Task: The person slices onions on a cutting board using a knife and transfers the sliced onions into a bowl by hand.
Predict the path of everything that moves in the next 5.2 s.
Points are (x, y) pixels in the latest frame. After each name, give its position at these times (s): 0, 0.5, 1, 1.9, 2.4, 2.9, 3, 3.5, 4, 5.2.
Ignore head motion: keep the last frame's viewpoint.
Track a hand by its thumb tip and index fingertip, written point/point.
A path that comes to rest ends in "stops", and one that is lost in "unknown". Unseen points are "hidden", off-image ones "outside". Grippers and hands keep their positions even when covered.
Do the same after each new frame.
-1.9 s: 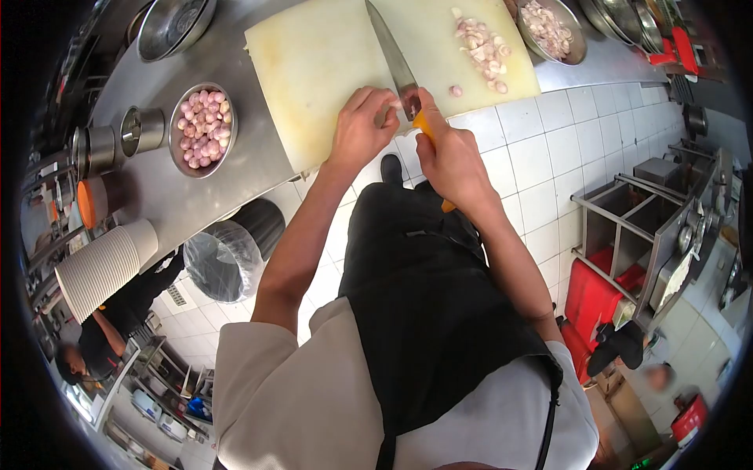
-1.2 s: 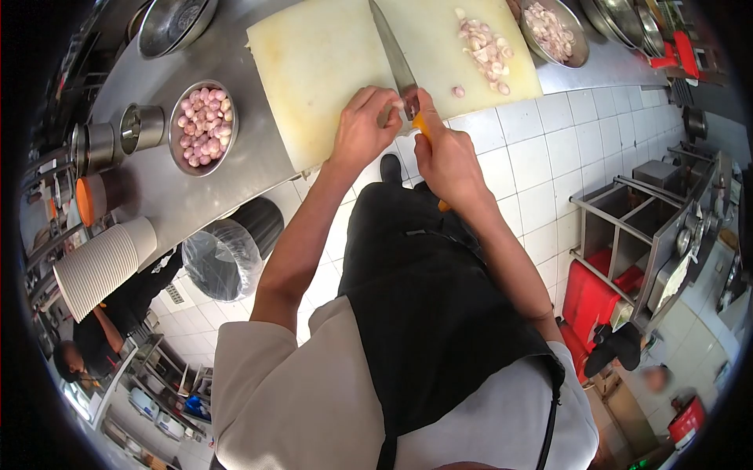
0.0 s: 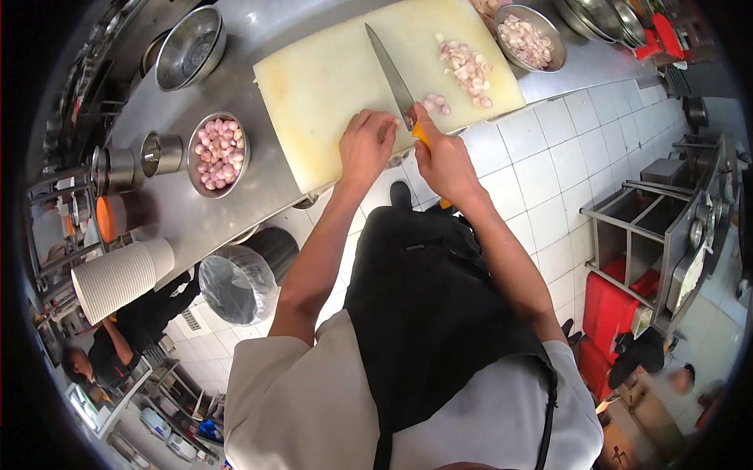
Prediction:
left hand: (391, 127)/(390, 122) (390, 123)/(388, 122) (389, 124)/(388, 121) (387, 124)/(385, 122) (387, 125)/(386, 122) (387, 126)/(388, 123) (387, 127)/(389, 124) (386, 127)/(388, 122) (388, 127)/(389, 124) (354, 133)/(354, 126)
right hand: (418, 146)/(421, 105) (415, 148)/(418, 106) (410, 151)/(415, 109) (410, 149)/(415, 108) (409, 152)/(413, 110) (405, 155)/(411, 112) (407, 152)/(413, 109) stops

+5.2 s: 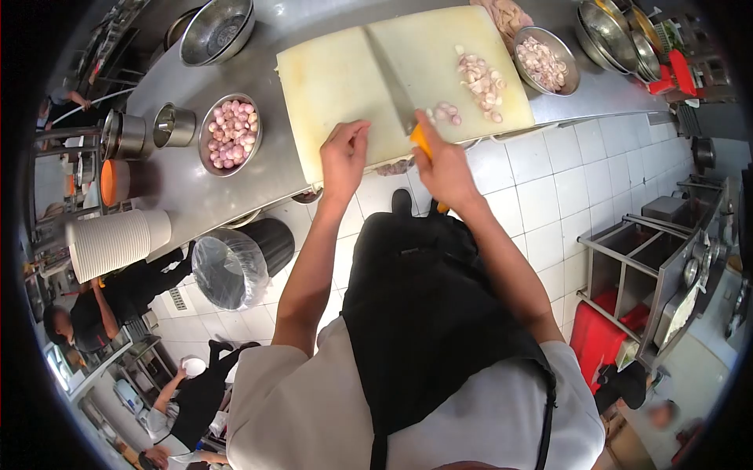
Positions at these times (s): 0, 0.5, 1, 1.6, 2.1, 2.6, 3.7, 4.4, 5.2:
chef's knife with orange handle: (407, 114) (472, 82) (470, 86) (457, 100) (456, 99) (446, 108) (435, 104) (427, 109) (424, 105)
left hand: (366, 131)/(367, 124) (368, 160)/(367, 152) (411, 137)/(410, 126) (466, 88)/(453, 44) (449, 57)/(431, 33) (233, 139)/(236, 125) (411, 120)/(409, 111) stops
right hand: (418, 152)/(423, 110) (481, 113)/(479, 76) (485, 120)/(489, 100) (488, 132)/(493, 110) (487, 134)/(496, 116) (461, 134)/(473, 128) (442, 141)/(449, 99) (436, 144)/(440, 103) (436, 140)/(438, 98)

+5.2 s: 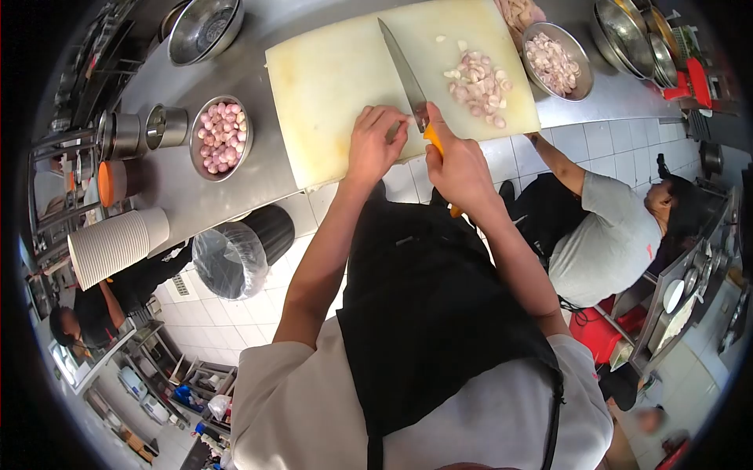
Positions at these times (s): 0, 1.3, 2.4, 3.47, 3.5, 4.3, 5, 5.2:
chef's knife with orange handle: (420, 110) (417, 110) (438, 103) (425, 113) (424, 112) (423, 109) (423, 111) (432, 109)
right hand: (431, 149)/(436, 103) (428, 147)/(433, 101) (447, 141)/(452, 98) (433, 149)/(438, 104) (432, 150)/(437, 105) (431, 147)/(440, 101) (433, 147)/(440, 100) (444, 146)/(450, 101)

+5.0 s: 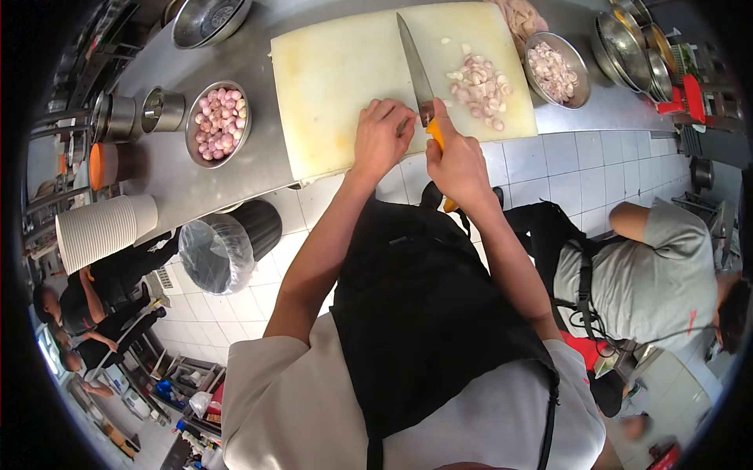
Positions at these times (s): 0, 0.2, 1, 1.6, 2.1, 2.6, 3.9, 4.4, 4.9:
chef's knife with orange handle: (426, 108) (435, 107) (428, 114) (425, 115) (421, 113) (439, 104) (450, 111) (444, 115) (469, 84)
left hand: (408, 123)/(410, 119) (408, 120)/(410, 115) (412, 124)/(411, 115) (409, 121)/(408, 116) (407, 122)/(407, 117) (413, 114)/(415, 109) (465, 94)/(458, 49) (454, 69)/(445, 40) (184, 146)/(180, 137)
right hand: (434, 144)/(443, 99) (445, 144)/(454, 100) (433, 153)/(445, 111) (430, 152)/(442, 107) (425, 153)/(438, 108) (444, 140)/(454, 97) (476, 150)/(491, 131) (467, 158)/(481, 140) (477, 112)/(487, 103)

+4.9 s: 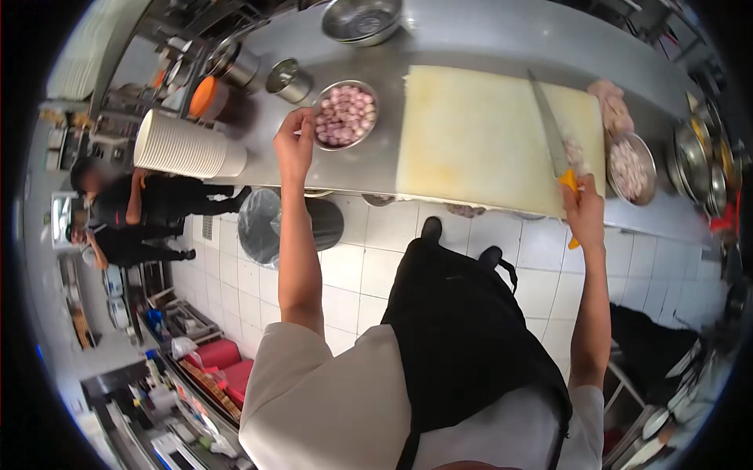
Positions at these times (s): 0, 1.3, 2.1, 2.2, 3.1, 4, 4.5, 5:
chef's knife with orange handle: (561, 162) (546, 175) (530, 175) (528, 175) stops
peeled shallot: (313, 114) (512, 169) stops
left hand: (314, 118)/(312, 109) (503, 176)/(515, 166) (512, 176)/(517, 171) (512, 176)/(517, 171) (511, 176)/(514, 170) stops
right hand: (561, 187)/(570, 182) (542, 208)/(557, 192) (525, 204)/(541, 177) (522, 204)/(538, 176) stops

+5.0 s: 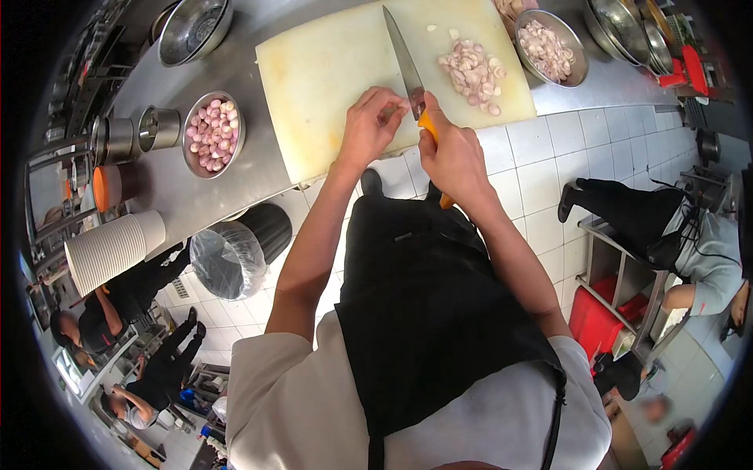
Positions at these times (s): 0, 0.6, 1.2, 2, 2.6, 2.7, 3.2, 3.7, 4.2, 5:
chef's knife with orange handle: (416, 100) (416, 98) (416, 103) (446, 84) (459, 73) (459, 72) (428, 100) (423, 100) stops
peeled shallot: (405, 105) (404, 103) (404, 105) (407, 103) (382, 117) (405, 112) (413, 111) stops
left hand: (403, 110)/(400, 102) (403, 109)/(398, 102) (403, 111)/(398, 101) (405, 109)/(406, 96) (381, 125)/(383, 109) (398, 123)/(402, 106) (407, 113)/(405, 106) stops
right hand: (424, 134)/(431, 93) (425, 129)/(430, 89) (427, 140)/(431, 98) (452, 120)/(460, 81) (463, 105)/(469, 68) (466, 106)/(472, 69) (436, 134)/(442, 94) (432, 134)/(436, 93) stops

